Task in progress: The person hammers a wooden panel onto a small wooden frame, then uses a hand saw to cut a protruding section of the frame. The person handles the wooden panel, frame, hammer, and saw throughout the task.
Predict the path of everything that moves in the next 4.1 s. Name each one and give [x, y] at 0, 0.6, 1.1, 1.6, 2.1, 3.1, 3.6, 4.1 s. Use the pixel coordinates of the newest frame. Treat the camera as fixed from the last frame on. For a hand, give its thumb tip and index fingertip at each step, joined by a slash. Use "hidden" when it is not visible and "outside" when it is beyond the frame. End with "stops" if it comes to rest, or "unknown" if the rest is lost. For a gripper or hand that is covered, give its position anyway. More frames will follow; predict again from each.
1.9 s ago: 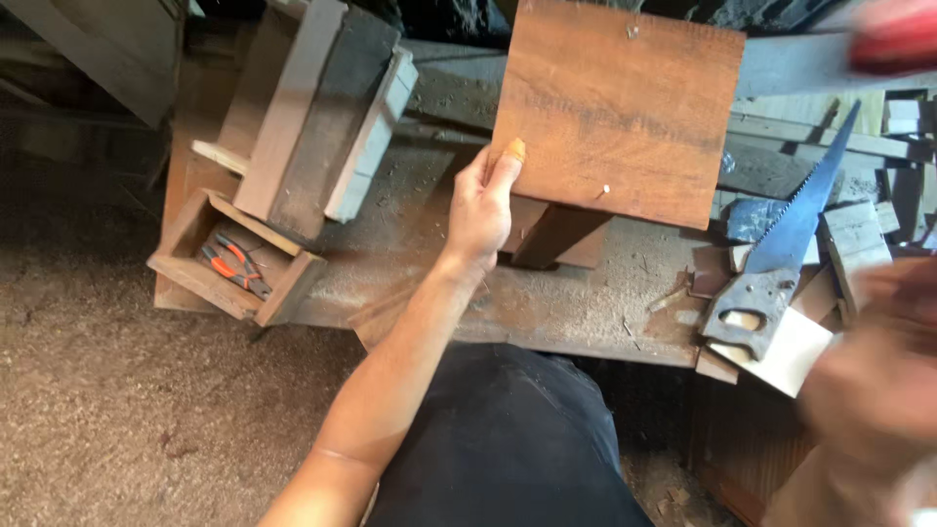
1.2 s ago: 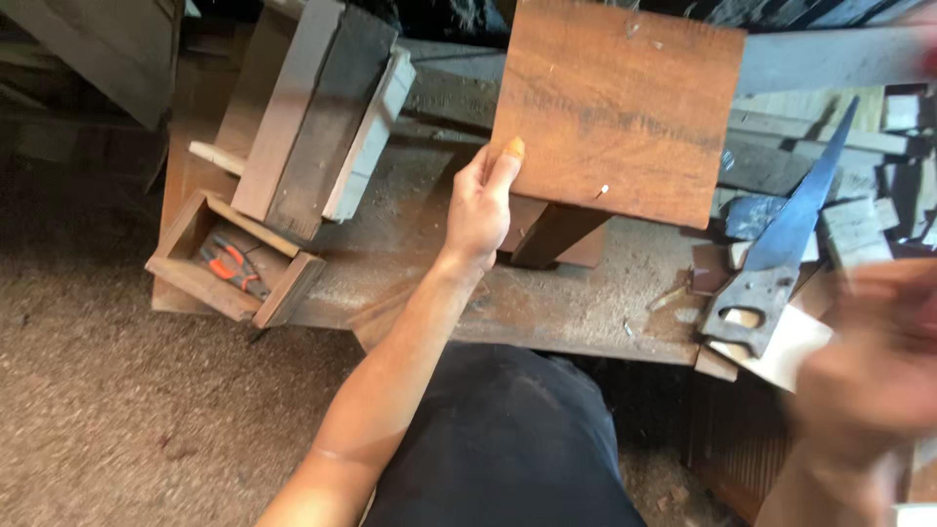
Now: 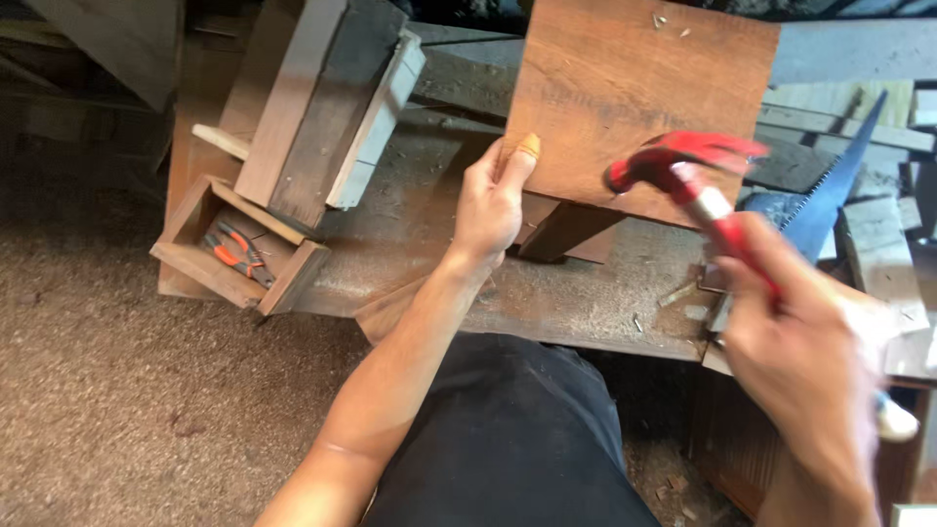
red claw hammer: [717, 217] [868, 400] [774, 315] [702, 250] [722, 250] [783, 228] [761, 190] [773, 204]
wooden frame with end panels: [622, 135] [617, 152] [627, 153] [631, 149] [630, 148] [628, 148] [610, 180] [616, 182]
left hand: [530, 151]/[545, 138] [525, 153]/[539, 139] [537, 156]/[551, 146] [538, 153]/[553, 139] [539, 155]/[555, 144] [538, 155]/[555, 148] [586, 243]/[591, 235] [581, 252]/[584, 241]
right hand: [779, 302]/[787, 243] [780, 299]/[790, 243] [759, 308]/[771, 256] [733, 305]/[739, 261] [736, 298]/[743, 257] [775, 282]/[791, 250] [696, 193]/[747, 160] [709, 209]/[731, 188]

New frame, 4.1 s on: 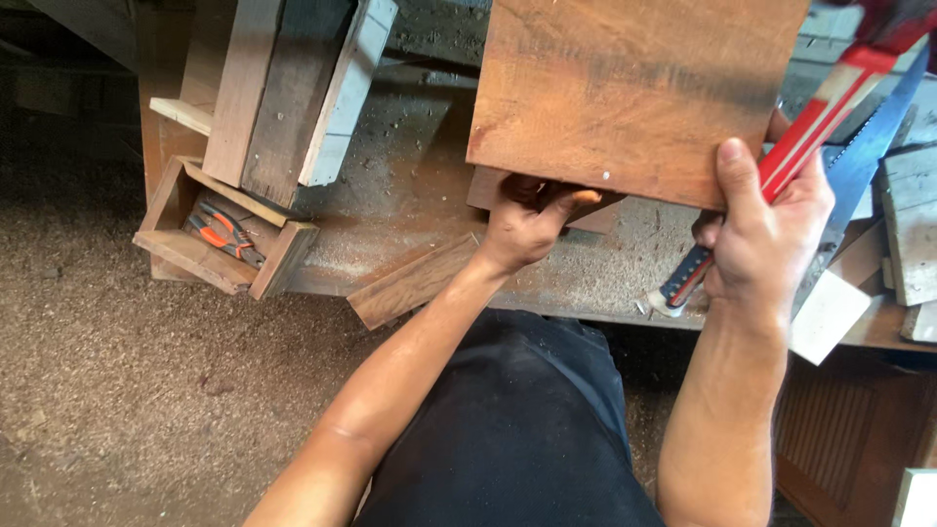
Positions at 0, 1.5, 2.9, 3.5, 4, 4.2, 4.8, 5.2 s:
red claw hammer: [813, 124] [823, 109] [614, 141] [591, 160] [526, 138] stops
wooden frame with end panels: [622, 110] [612, 103] [593, 150] [604, 164] [595, 167] [595, 173] [566, 159] [580, 126]
left hand: [583, 196]/[587, 183] [457, 168]/[499, 148] [463, 161]/[431, 97] [454, 171]/[431, 115] [458, 169]/[434, 116] [449, 173]/[437, 122] [425, 171]/[391, 115] [436, 147]/[394, 84]
right hand: [733, 135]/[762, 107] [653, 218]/[722, 116] [620, 199]/[620, 197] [602, 207]/[602, 193] [736, 156]/[769, 140] [725, 172]/[741, 172] [732, 191]/[797, 153] [715, 159]/[754, 87]

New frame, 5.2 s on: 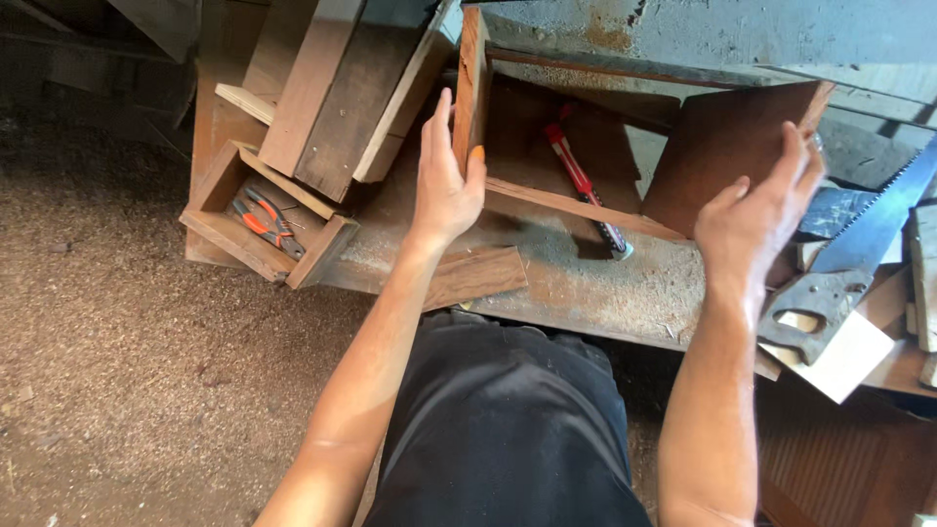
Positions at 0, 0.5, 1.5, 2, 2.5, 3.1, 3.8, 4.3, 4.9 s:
wooden frame with end panels: [622, 146] [593, 218] [597, 212] [587, 196] [585, 207] [603, 203] [649, 161] [691, 174] [747, 173]
left hand: [475, 152]/[443, 86] [427, 165]/[421, 142] [470, 149]/[456, 121] [448, 200]/[449, 163] [444, 201]/[441, 166] [456, 228]/[462, 204] [436, 229]/[392, 175] [429, 208]/[420, 171] [443, 215]/[438, 180]
right hand: [749, 191]/[796, 126] [845, 275]/[836, 276] [746, 187]/[794, 165] [710, 246]/[719, 240] [673, 228]/[671, 227] [531, 258]/[529, 237] [568, 230]/[571, 217] [581, 224]/[596, 218] [629, 234]/[663, 227]

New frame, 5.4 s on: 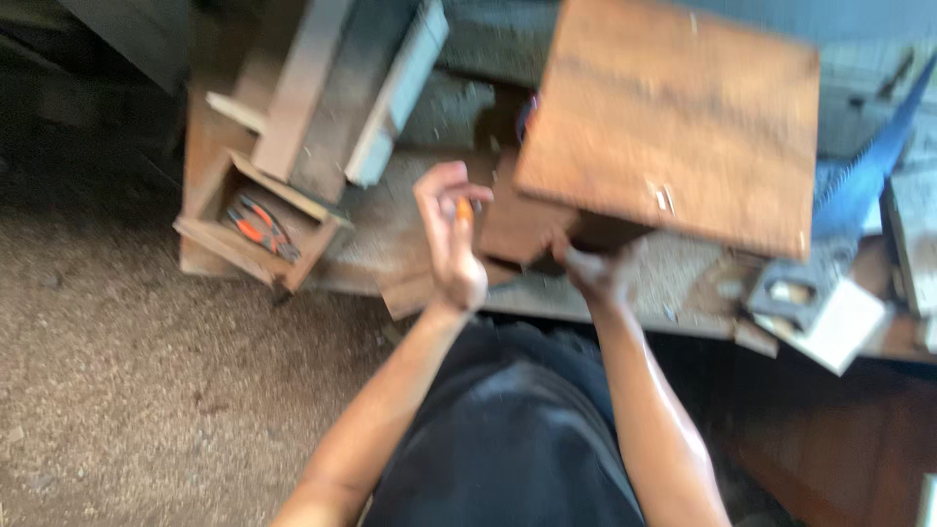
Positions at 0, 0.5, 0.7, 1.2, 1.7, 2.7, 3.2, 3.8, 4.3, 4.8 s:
wooden frame with end panels: [644, 154] [638, 170] [653, 176] [578, 142] [562, 147] [543, 203] [531, 191] [531, 191] [542, 176] [560, 178]
hand saw: [842, 212] [842, 212] [842, 212] [842, 212] [842, 212] [842, 212] [842, 212] [828, 190] [725, 173] [782, 222]
left hand: [461, 213]/[454, 172] [448, 211]/[440, 176] [468, 217]/[467, 184] [579, 259]/[558, 214] [552, 220]/[541, 199] [534, 266]/[520, 273] [634, 244]/[623, 198] [681, 217]/[672, 173] [656, 163]/[669, 136] [669, 218]/[661, 195]
right hand: [547, 224]/[561, 224] [543, 241]/[585, 218] [553, 265]/[567, 241] [552, 257]/[554, 214] [667, 196]/[673, 193] [750, 190]/[750, 159] [704, 257]/[716, 238] [763, 274]/[797, 262] [674, 307]/[720, 273] [817, 373]/[792, 366]

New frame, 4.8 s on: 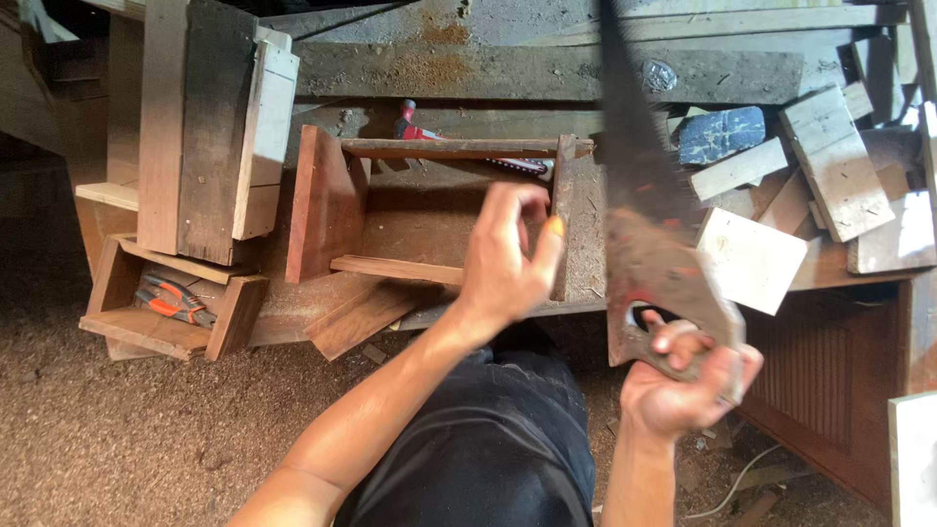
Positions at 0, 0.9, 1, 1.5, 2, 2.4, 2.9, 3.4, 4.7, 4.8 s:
hand saw: [651, 220] [687, 175] [689, 185] [589, 176] [577, 199] [577, 201] [578, 216] [586, 213] [585, 186] [588, 178]
left hand: [555, 225]/[544, 200] [633, 292]/[628, 248] [581, 215]/[579, 185] [567, 183]/[567, 149] [564, 170]/[564, 141] [547, 105]/[536, 97] [568, 85]/[539, 54] [582, 77]/[549, 44] [530, 72]/[540, 45] [514, 97]/[498, 108]
right hand: [729, 357]/[708, 351] [680, 294]/[706, 271] [687, 294]/[689, 268] [586, 293]/[606, 265] [577, 317]/[594, 292] [574, 311]/[570, 331] [577, 330]/[574, 339] [583, 332]/[581, 341] [585, 313]/[583, 326] [587, 304]/[585, 316]

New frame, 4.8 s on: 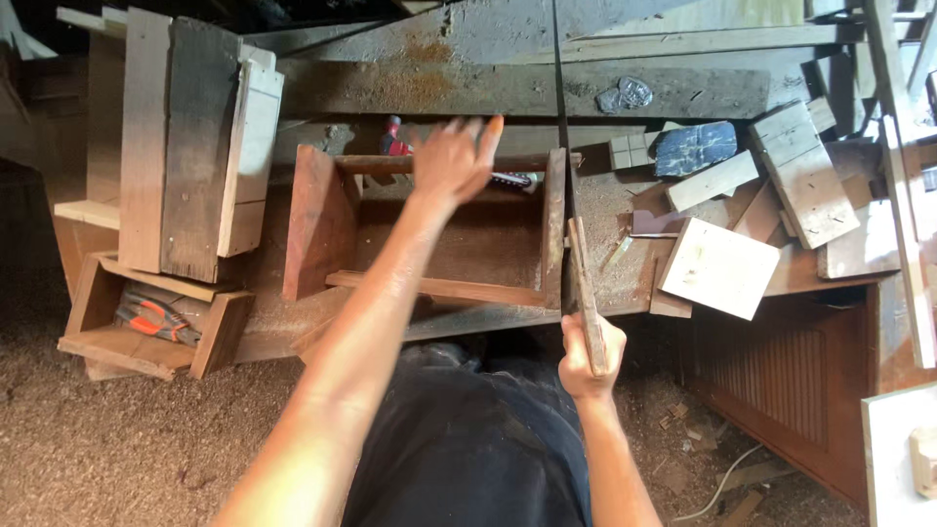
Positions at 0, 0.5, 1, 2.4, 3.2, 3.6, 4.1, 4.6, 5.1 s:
wooden frame with end panels: [427, 227] [417, 227] [415, 231] [459, 209] [456, 225] [456, 224] [463, 225] [466, 231] [466, 236]
hand saw: [571, 205] [557, 208] [548, 181] [600, 189] [591, 185] [601, 222] [597, 193] [604, 194] [597, 183]
left hand: [499, 123]/[484, 131] [436, 130]/[429, 160] [456, 136]/[439, 160] [508, 116]/[489, 139] [503, 133]/[484, 155] stops
right hand: [570, 326]/[568, 338] [574, 315]/[576, 328] [573, 299]/[572, 314] [618, 311]/[615, 320] [624, 299]/[626, 300] [632, 340]/[631, 344] [624, 308]/[626, 317] [642, 323]/[644, 337] [629, 291]/[634, 313]

